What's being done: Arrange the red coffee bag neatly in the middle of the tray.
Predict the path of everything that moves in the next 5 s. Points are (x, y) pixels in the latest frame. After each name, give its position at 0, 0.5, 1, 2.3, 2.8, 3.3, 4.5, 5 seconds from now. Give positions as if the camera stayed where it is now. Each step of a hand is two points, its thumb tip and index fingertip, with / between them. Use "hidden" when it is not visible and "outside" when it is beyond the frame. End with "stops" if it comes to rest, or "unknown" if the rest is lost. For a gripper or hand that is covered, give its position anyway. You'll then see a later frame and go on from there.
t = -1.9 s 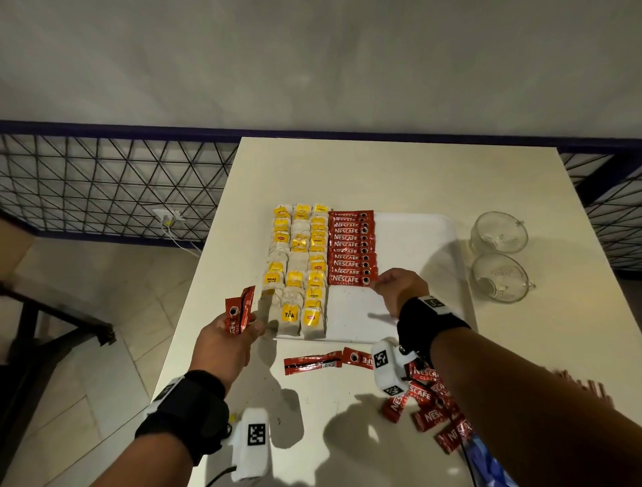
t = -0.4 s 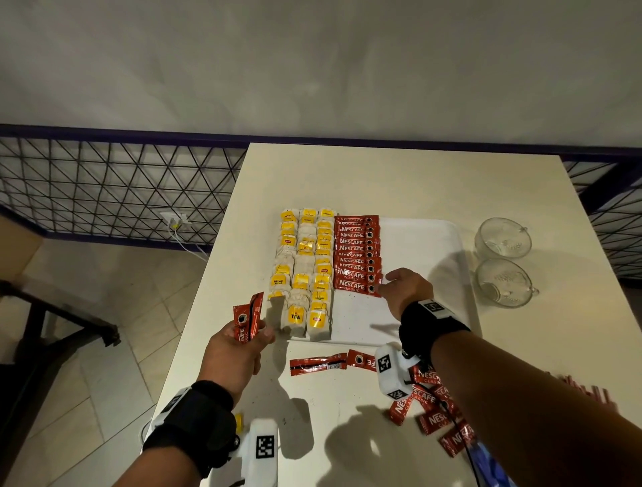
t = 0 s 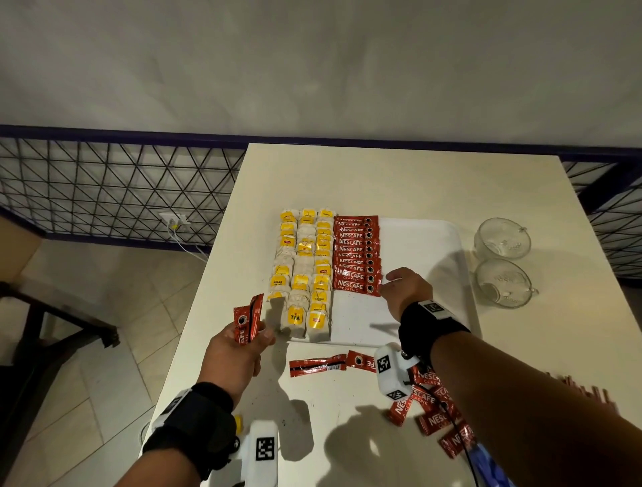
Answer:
small bunch of red Nescafe sachets: (248, 320) (246, 322) (265, 328) (285, 295) (272, 284) (265, 295) (243, 305) (240, 304)
red Nescafe sachet: hidden hidden hidden (325, 311) (313, 303) (356, 291) stops
left hand: (267, 328)/(266, 328) (264, 330)/(263, 329) (276, 311)/(288, 309) (302, 305)/(297, 307) (295, 289)/(285, 304) (283, 296)/(276, 314) (258, 305)/(257, 316) (255, 305)/(254, 314)
right hand: (383, 286)/(387, 278) (382, 278)/(386, 273) (368, 269)/(369, 267) (317, 323)/(310, 304) (328, 302)/(328, 307) (377, 297)/(378, 290) (371, 286)/(378, 288) (370, 286)/(379, 284)

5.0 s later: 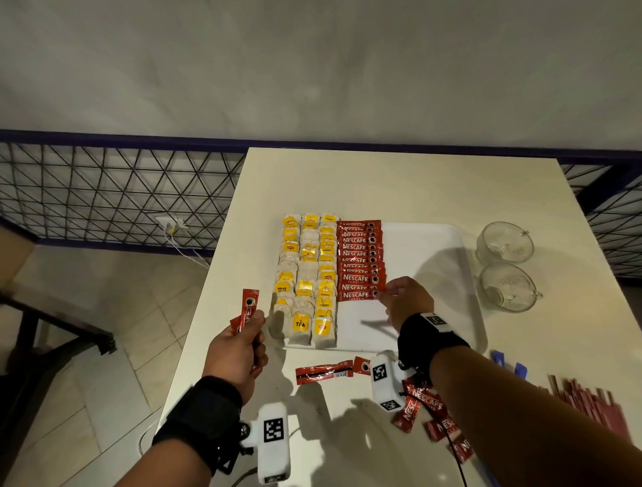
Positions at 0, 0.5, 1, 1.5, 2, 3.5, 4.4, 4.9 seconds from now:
small bunch of red Nescafe sachets: (246, 312) (246, 312) (245, 312) (246, 314) (259, 321) hidden hidden hidden
red Nescafe sachet: hidden hidden hidden hidden hidden (357, 332) (358, 308) (357, 310)
red Nescafe sachet: hidden hidden hidden hidden hidden (321, 322) (268, 329) (272, 331)
left hand: (261, 313)/(259, 322) (260, 313)/(262, 321) (260, 312)/(263, 321) (261, 314)/(263, 323) (270, 324)/(277, 321) (335, 321)/(350, 325) (286, 321)/(291, 318) (288, 328)/(290, 321)
right hand: (375, 291)/(384, 289) (374, 293)/(382, 287) (379, 292)/(381, 290) (386, 291)/(389, 284) (387, 284)/(393, 281) (377, 333)/(377, 331) (359, 303)/(361, 284) (358, 294)/(356, 281)

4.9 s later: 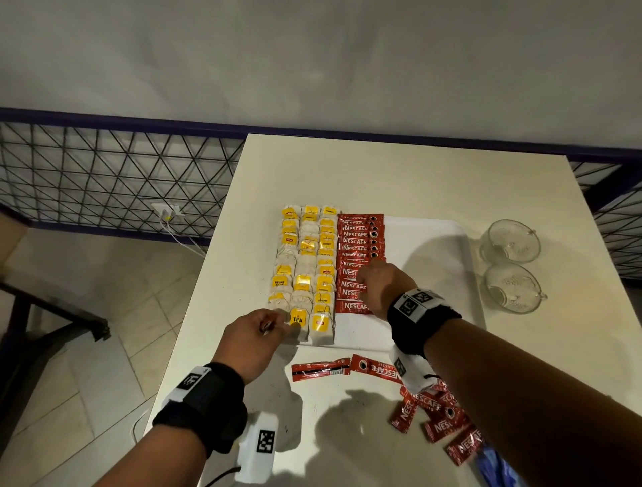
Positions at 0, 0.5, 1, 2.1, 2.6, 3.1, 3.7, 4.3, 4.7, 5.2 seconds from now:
red Nescafe sachet: (357, 306) (357, 306) (357, 306) (357, 306) (357, 299) (356, 291) (355, 293) (353, 292) hidden hidden
red Nescafe sachet: (268, 326) (269, 326) (270, 327) (271, 329) (272, 329) (272, 327) (270, 328) (267, 329) (280, 325) (323, 316)
left hand: (285, 324)/(287, 317) (287, 324)/(288, 317) (289, 324)/(290, 319) (291, 324)/(290, 318) (290, 323)/(290, 321) (290, 323)/(292, 318) (288, 323)/(289, 317) (286, 323)/(287, 325) (265, 296)/(292, 292) (302, 319)/(322, 320)
right hand: (358, 290)/(356, 277) (357, 293)/(359, 276) (362, 289)/(357, 271) (360, 311)/(364, 299) (364, 300)/(363, 293) (360, 289)/(357, 274) (350, 292)/(352, 275) (349, 286)/(350, 275) (308, 300)/(313, 307) (340, 308)/(344, 310)

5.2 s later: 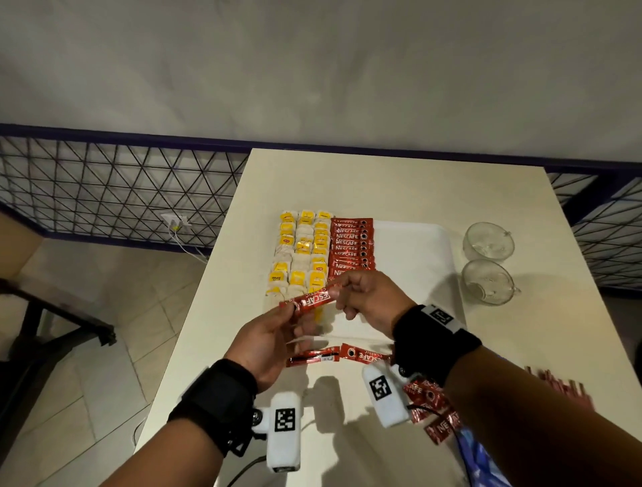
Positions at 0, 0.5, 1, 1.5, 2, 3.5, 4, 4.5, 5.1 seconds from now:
red Nescafe sachet: (312, 299) (338, 327) (332, 314) (358, 301) (349, 297) stops
large bunch of red Nescafe sachets: (431, 406) (431, 406) (431, 406) (431, 406) (431, 406) (441, 383) (430, 372) (432, 381) (418, 327)
left hand: (294, 303)/(312, 305) (339, 324)/(327, 335) (320, 309)/(326, 312) (283, 307)/(283, 315) (267, 311)/(271, 317) (434, 400)/(430, 364) (425, 383)/(415, 347) (421, 376)/(413, 363) (410, 346)/(421, 336)
right hand: (327, 294)/(330, 294) (335, 308)/(332, 306) (348, 316)/(346, 311) (374, 299)/(373, 298) (364, 294)/(368, 292) (492, 401)/(487, 401) (456, 417)/(441, 401) (448, 381)/(434, 364) (423, 329)/(440, 339)

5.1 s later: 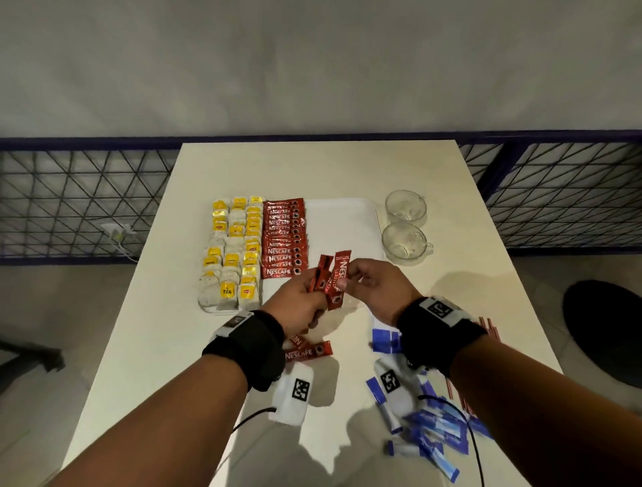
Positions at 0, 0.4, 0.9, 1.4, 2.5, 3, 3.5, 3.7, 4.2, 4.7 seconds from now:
red Nescafe sachet: (300, 342) (300, 342) (283, 325) (299, 279) (275, 272) (286, 276) (278, 277) stops
large bunch of red Nescafe sachets: (330, 280) (252, 286) (253, 331) (306, 359) (227, 265) (220, 270) (196, 282) stops
left hand: (327, 300)/(335, 288) (268, 301)/(267, 296) (255, 333)/(252, 330) (295, 358)/(297, 345) (251, 280)/(247, 282) (239, 285)/(230, 285) (216, 296)/(207, 297) (215, 295)/(206, 296) (223, 297)/(211, 297) (222, 300)/(208, 302)
right hand: (336, 282)/(348, 288) (280, 302)/(282, 304) (289, 331)/(297, 317) (306, 285)/(301, 294) (276, 275)/(276, 277) (291, 270)/(288, 271) (282, 275)/(281, 276) (280, 271)/(279, 273) (282, 269)/(281, 265) (278, 278)/(276, 267)

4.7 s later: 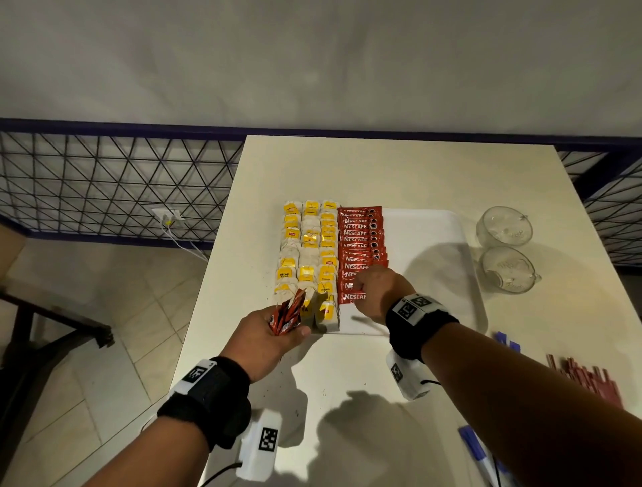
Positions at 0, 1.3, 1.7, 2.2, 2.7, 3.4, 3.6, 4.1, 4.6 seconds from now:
large bunch of red Nescafe sachets: (288, 313) (291, 316) (292, 315) (292, 315) (293, 316) (294, 315) (286, 298) (302, 291) (315, 303)
red Nescafe sachet: hidden hidden hidden hidden hidden (327, 284) (324, 291) (351, 306) (356, 322)
left hand: (309, 327)/(297, 330) (312, 329)/(300, 331) (313, 328)/(299, 331) (312, 329)/(302, 332) (314, 331)/(304, 331) (322, 299)/(326, 298) (318, 299)/(316, 289) (333, 307)/(327, 301) (342, 321)/(336, 316)
right hand: (357, 298)/(353, 284) (355, 286)/(350, 278) (355, 289)/(352, 278) (356, 286)/(354, 280) (353, 291)/(352, 284) (336, 275)/(341, 277) (346, 281)/(349, 280) (367, 300)/(364, 290) (362, 316)/(352, 312)

